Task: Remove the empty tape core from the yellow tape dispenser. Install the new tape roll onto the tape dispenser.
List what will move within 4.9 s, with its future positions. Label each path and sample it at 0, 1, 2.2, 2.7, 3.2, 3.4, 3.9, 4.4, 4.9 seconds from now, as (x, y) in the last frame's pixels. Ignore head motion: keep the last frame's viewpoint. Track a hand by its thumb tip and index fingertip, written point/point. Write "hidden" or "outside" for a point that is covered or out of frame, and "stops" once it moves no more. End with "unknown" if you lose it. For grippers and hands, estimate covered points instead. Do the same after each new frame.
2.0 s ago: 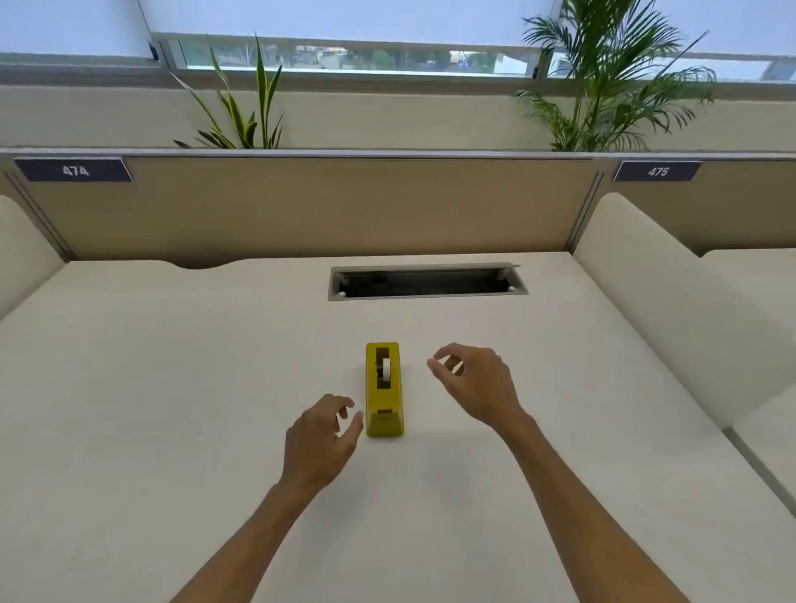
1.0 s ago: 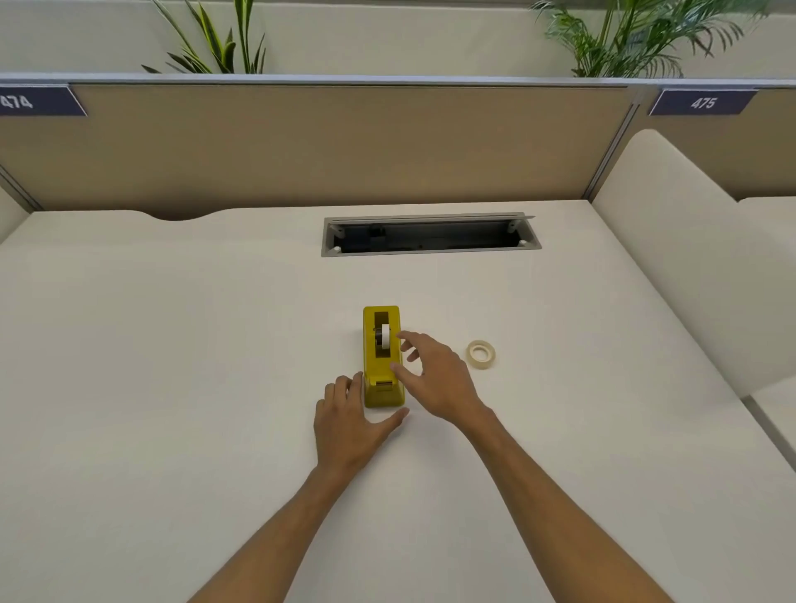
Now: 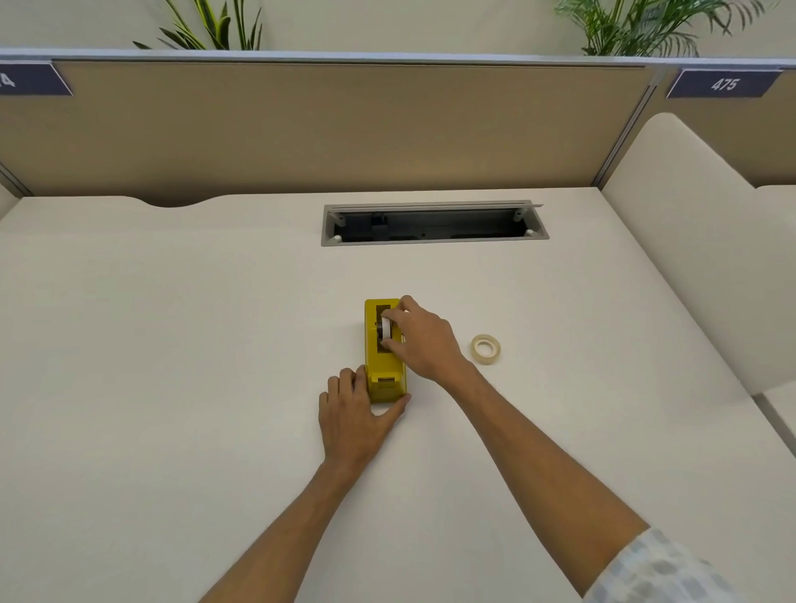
empty white tape core: (386, 328) (387, 315) (442, 363) (450, 379) stops
black tape spindle: (379, 328) (381, 315) (392, 346) (404, 356) (399, 356) (397, 357) (398, 357) (404, 350) (415, 347)
cream tape roll: (485, 348) (485, 348) (485, 348) (485, 348) (485, 348) (485, 348) (482, 348) (483, 336) (441, 353)
left hand: (407, 394)/(366, 379) (368, 382)/(356, 348) (383, 350)/(387, 332) (396, 362)/(400, 343) (391, 361)/(394, 339) (390, 361)/(391, 340) (391, 362)/(392, 343) (394, 354)/(399, 337) (404, 350)/(409, 331)
right hand: (382, 339)/(385, 313) (381, 330)/(383, 299) (426, 366)/(433, 340) (439, 383)/(451, 348) (437, 383)/(449, 351) (459, 358)/(470, 338) (478, 347)/(481, 332) (499, 325)/(483, 320) (451, 336)/(438, 322)

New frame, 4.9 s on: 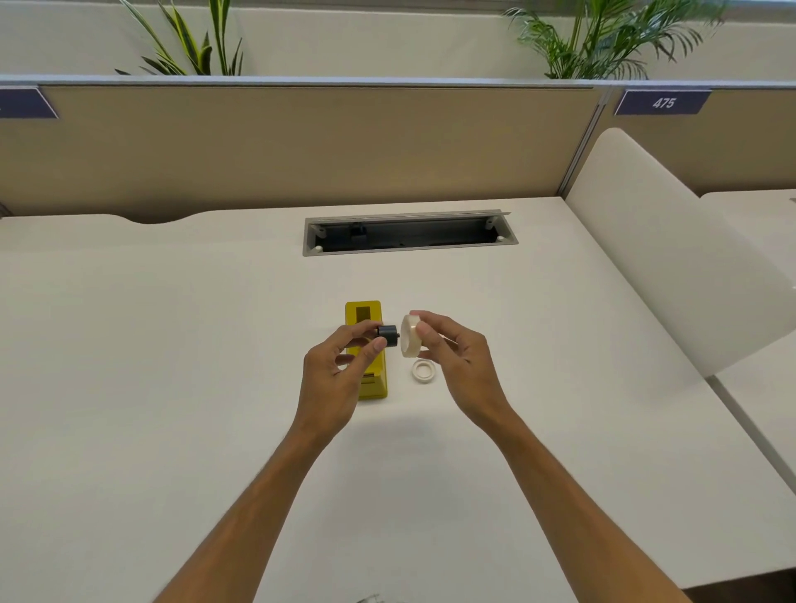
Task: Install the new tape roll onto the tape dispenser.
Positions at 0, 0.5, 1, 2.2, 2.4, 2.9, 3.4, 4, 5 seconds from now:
black tape spindle: (388, 334) (388, 333) (383, 335) (389, 343) (386, 342) (376, 333) (367, 324) (359, 318) (358, 325)
cream tape roll: (410, 336) (397, 338) (389, 336) (396, 344) (392, 341) (377, 329) (365, 318) (357, 311) (357, 320)
left hand: (380, 339)/(384, 322) (386, 343)/(387, 320) (384, 352)/(380, 325) (403, 363)/(392, 318) (397, 360)/(388, 317) (389, 364)/(362, 313) (384, 377)/(354, 338) (375, 382)/(343, 340) (374, 383)/(344, 344)
right hand: (422, 325)/(410, 313) (401, 331)/(404, 316) (392, 344)/(397, 331) (388, 347)/(399, 342) (385, 346)/(392, 343) (377, 337)/(382, 338) (363, 325)/(371, 333) (357, 317)/(365, 332) (359, 329)/(363, 320)

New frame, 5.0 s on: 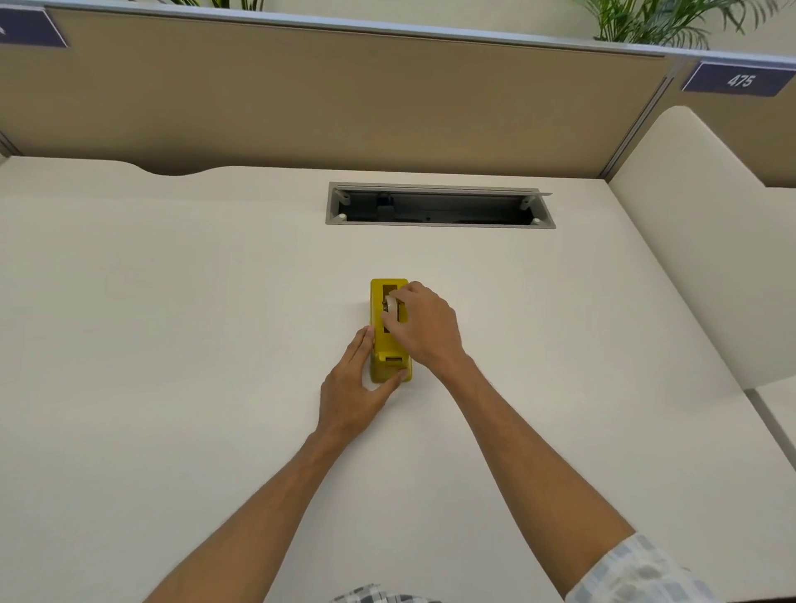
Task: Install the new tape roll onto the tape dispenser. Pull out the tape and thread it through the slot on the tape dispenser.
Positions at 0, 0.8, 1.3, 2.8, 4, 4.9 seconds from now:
left hand: (400, 370)/(369, 324) (397, 311)/(391, 288) (400, 316)/(388, 286) (397, 314)/(394, 293) stops
right hand: (387, 310)/(391, 300) (394, 296)/(394, 300) stops

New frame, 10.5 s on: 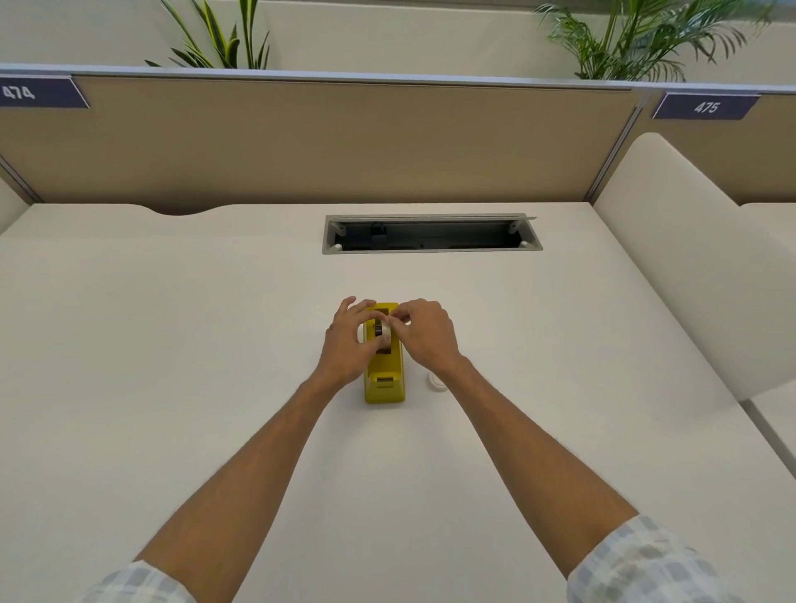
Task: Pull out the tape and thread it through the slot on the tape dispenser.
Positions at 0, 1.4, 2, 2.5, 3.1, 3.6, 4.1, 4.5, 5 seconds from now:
left hand: (390, 334)/(386, 317) (394, 341)/(389, 315) (391, 342)/(387, 318) (391, 340)/(388, 317) (390, 339)/(386, 318) (376, 345)/(378, 313) stops
right hand: (388, 314)/(392, 316) (386, 322)/(384, 318) (387, 321)/(388, 323) (387, 321)/(388, 321) (391, 334)/(390, 333) (390, 350)/(393, 353) (393, 362)/(393, 362) (396, 370)/(396, 372) (393, 379)/(393, 382)

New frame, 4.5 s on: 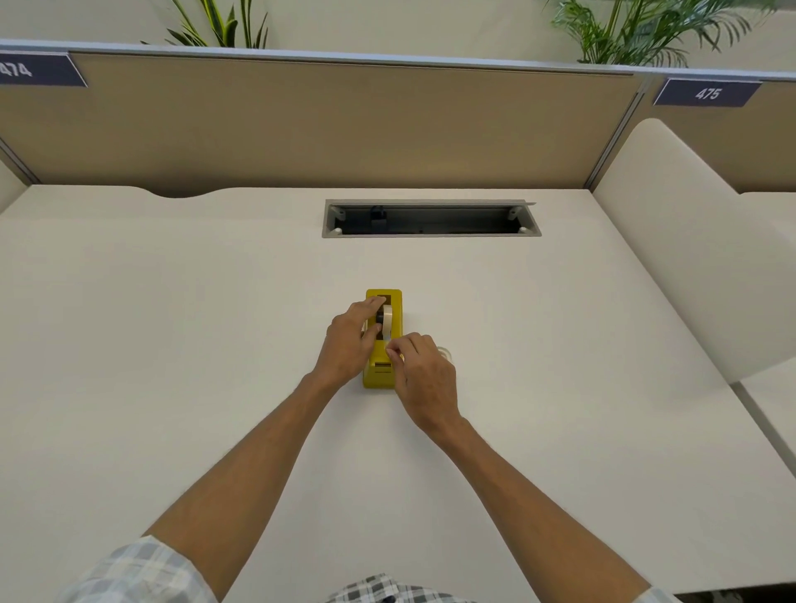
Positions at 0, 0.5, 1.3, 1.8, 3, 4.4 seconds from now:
left hand: (375, 325)/(381, 297) (376, 324)/(377, 296) (385, 338)/(386, 349) (386, 332)/(389, 348) (390, 330)/(382, 303) (388, 317)/(383, 300)
right hand: (396, 349)/(396, 351) (393, 358)/(393, 360) (393, 361)/(394, 360) (395, 357)/(395, 358) (400, 288)/(400, 287) (390, 290)/(392, 290)

